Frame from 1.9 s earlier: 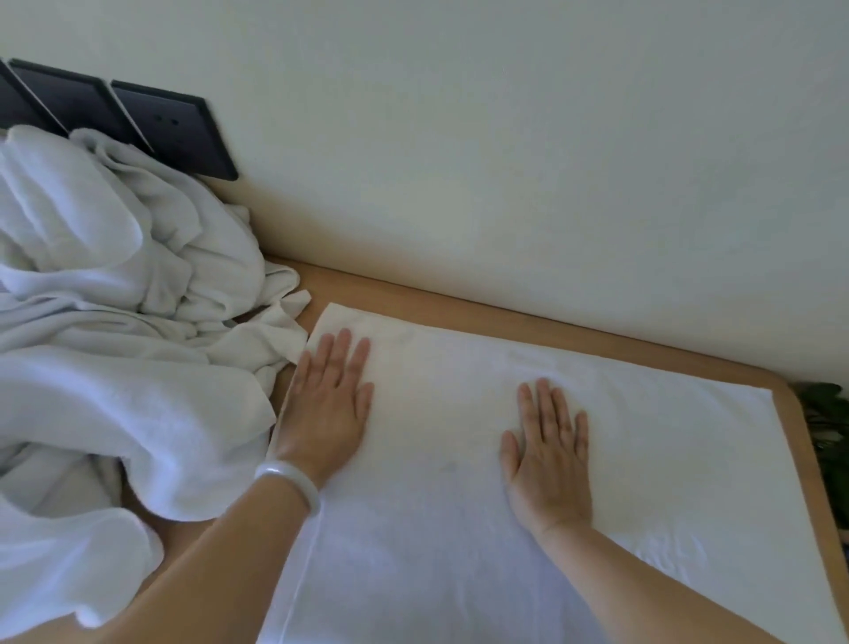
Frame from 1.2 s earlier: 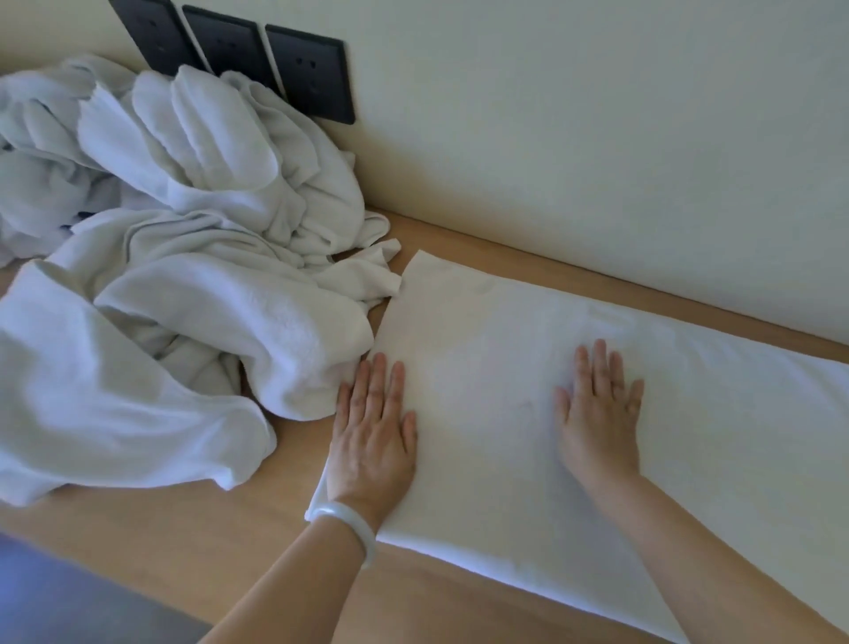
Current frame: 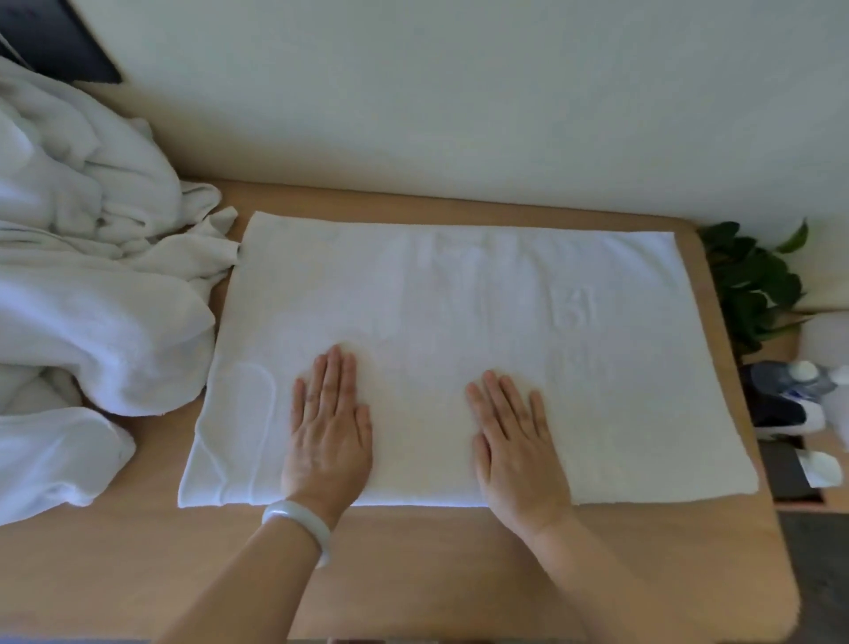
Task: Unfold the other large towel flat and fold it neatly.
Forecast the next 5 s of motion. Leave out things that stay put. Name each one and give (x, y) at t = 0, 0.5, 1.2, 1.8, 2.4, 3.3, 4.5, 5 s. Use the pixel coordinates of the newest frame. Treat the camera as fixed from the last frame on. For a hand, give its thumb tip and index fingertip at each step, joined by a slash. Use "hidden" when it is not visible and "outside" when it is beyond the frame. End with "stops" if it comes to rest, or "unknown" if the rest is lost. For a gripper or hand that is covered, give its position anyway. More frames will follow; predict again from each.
large white towel: (464, 359) (447, 366) (445, 360) (440, 374) (398, 373) (385, 363) (393, 374) (392, 372)
left hand: (357, 404)/(343, 358) (535, 395)/(531, 351) (559, 385)/(559, 338) (540, 358)/(543, 326) (466, 409)/(438, 402) (446, 406)/(430, 416) (460, 496)/(426, 436) (467, 496)/(427, 450)
right hand: (482, 434)/(477, 388) (571, 439)/(569, 407) (716, 398)/(718, 387) (634, 360)/(619, 322) (458, 282)/(482, 262) (516, 363)/(526, 325) (546, 441)/(560, 392) (557, 434)/(571, 391)

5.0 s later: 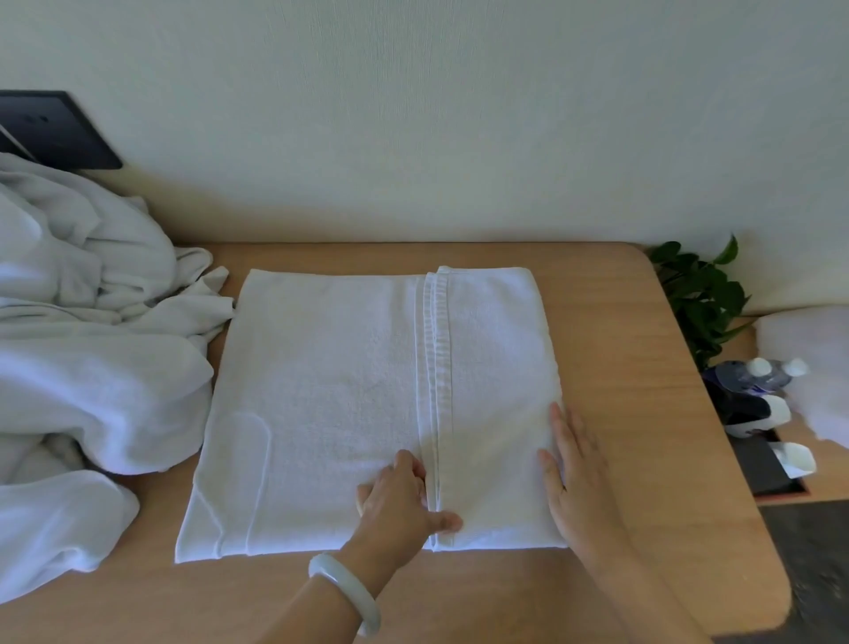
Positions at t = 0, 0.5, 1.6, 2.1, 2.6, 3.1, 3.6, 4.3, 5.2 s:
large white towel: (385, 405) (381, 404) (383, 397) (387, 392) (389, 402) (385, 391) (382, 395) (403, 393) (459, 382)
left hand: (467, 516)/(424, 476) (462, 424)/(421, 405) (460, 315)/(437, 318) (431, 288)/(429, 266) (474, 358)/(470, 320) (507, 399)/(488, 357) (501, 437)/(498, 394) (267, 439)/(237, 402) (530, 416)/(505, 355)
right hand: (544, 447)/(551, 405) (527, 418)/(548, 377) (496, 362)/(500, 335) (484, 299)/(501, 276) (500, 288)/(512, 259) (521, 421)/(535, 386) (515, 444)/(529, 395) (421, 432)/(431, 395) (515, 363)/(479, 375)

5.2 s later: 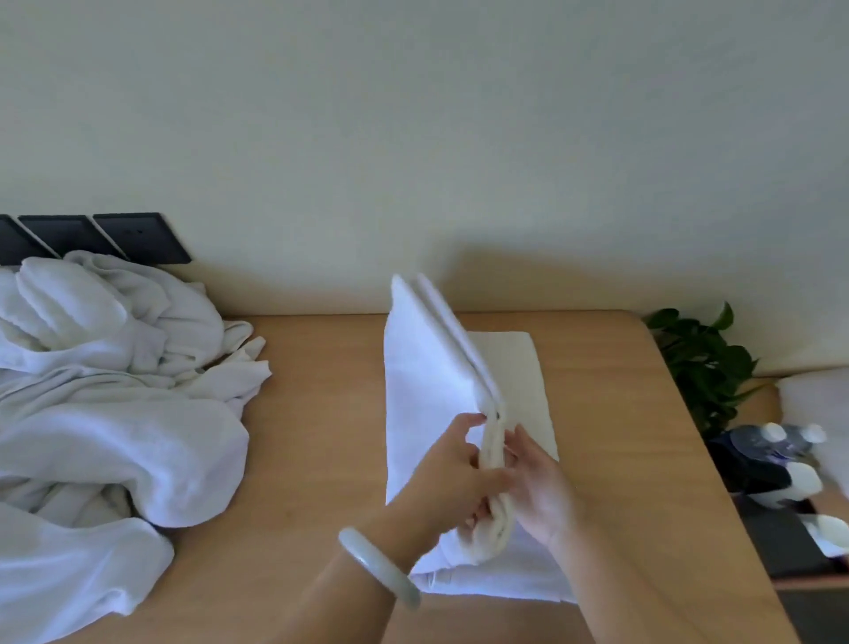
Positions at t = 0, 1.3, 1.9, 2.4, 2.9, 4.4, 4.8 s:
large white towel: (458, 445) (447, 536) (437, 509) (436, 501) (426, 500) (435, 478) (464, 429)
left hand: (515, 479)/(495, 422) (343, 482)/(332, 472) (326, 448)/(300, 455) (316, 428)/(318, 431) (537, 482)/(539, 435) (393, 445)/(380, 408) (416, 393)/(405, 359)
right hand: (511, 428)/(480, 438) (542, 440)/(544, 436) (537, 410)/(542, 412) (523, 394)/(528, 411) (572, 481)/(568, 505) (500, 428)/(500, 401) (517, 383)/(518, 362)

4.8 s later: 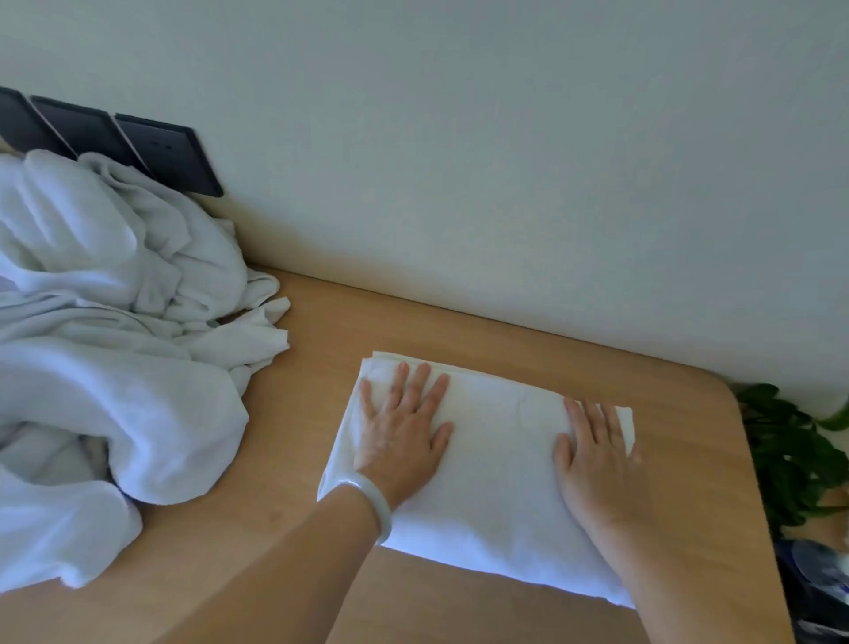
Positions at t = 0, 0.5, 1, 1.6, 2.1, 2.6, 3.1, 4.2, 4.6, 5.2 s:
large white towel: (491, 471) (481, 464) (478, 462) (464, 492) (470, 494) (473, 503) (465, 491) (467, 486) (470, 484) (477, 501)
left hand: (446, 418)/(441, 371) (294, 501)/(316, 485) (351, 487)/(325, 475) (323, 495)/(296, 491) (385, 395)/(391, 365) (386, 408)/(364, 397) (365, 368)/(349, 377) (410, 418)/(405, 370) (392, 432)/(387, 381) (363, 443)/(367, 456)
right hand: (568, 435)/(571, 404) (354, 407)/(362, 362) (357, 403)/(360, 361) (393, 392)/(405, 356) (603, 456)/(601, 419) (620, 445)/(630, 447) (593, 418)/(597, 429) (564, 446)/(581, 404) (567, 481)/(582, 430) (599, 474)/(585, 473)

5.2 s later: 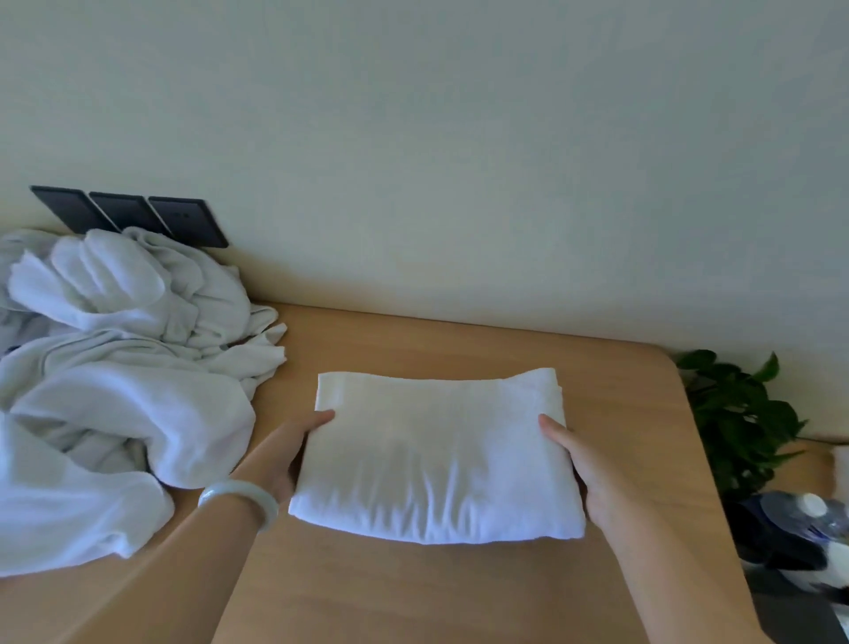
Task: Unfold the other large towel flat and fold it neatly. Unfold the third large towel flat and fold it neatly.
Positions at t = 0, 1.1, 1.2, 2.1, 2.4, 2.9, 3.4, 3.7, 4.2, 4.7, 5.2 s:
large white towel: (438, 455) outside outside outside outside outside outside outside outside stops
large white towel: (106, 432) (106, 432) (106, 432) (106, 432) (106, 432) (106, 432) (106, 432) (106, 432) (51, 419) (59, 426) (40, 350)
left hand: (342, 415)/(348, 430) outside outside outside outside outside outside outside outside outside outside
right hand: (532, 421)/(529, 428) outside outside outside outside outside outside outside outside/(53, 353) (137, 402)/(147, 401) (160, 267)/(140, 247)

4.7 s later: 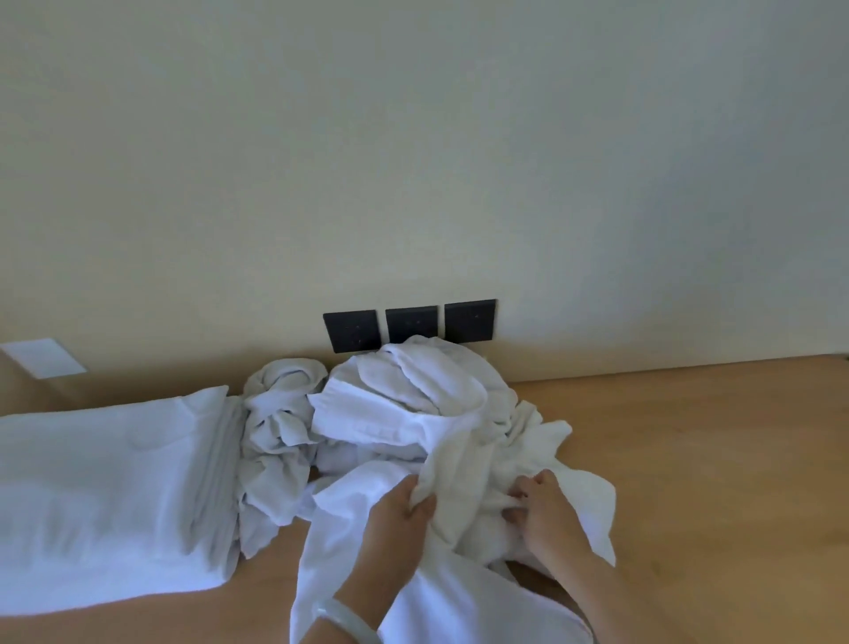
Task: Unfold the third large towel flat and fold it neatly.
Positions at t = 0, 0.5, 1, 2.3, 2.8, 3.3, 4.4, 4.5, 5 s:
large white towel: (464, 544) (521, 463) (745, 468) (749, 437) (748, 412) (802, 435) (783, 445) (785, 445) (734, 432)
left hand: (429, 493)/(438, 486) (431, 368)/(455, 358) (606, 401)/(611, 408) unknown
right hand: (507, 503)/(511, 499) (683, 352)/(688, 337) (803, 419)/(789, 393) (791, 439)/(792, 442) (733, 425)/(723, 421) outside (808, 485)/(812, 490) (784, 431)/(816, 450) (722, 385)/(722, 396)

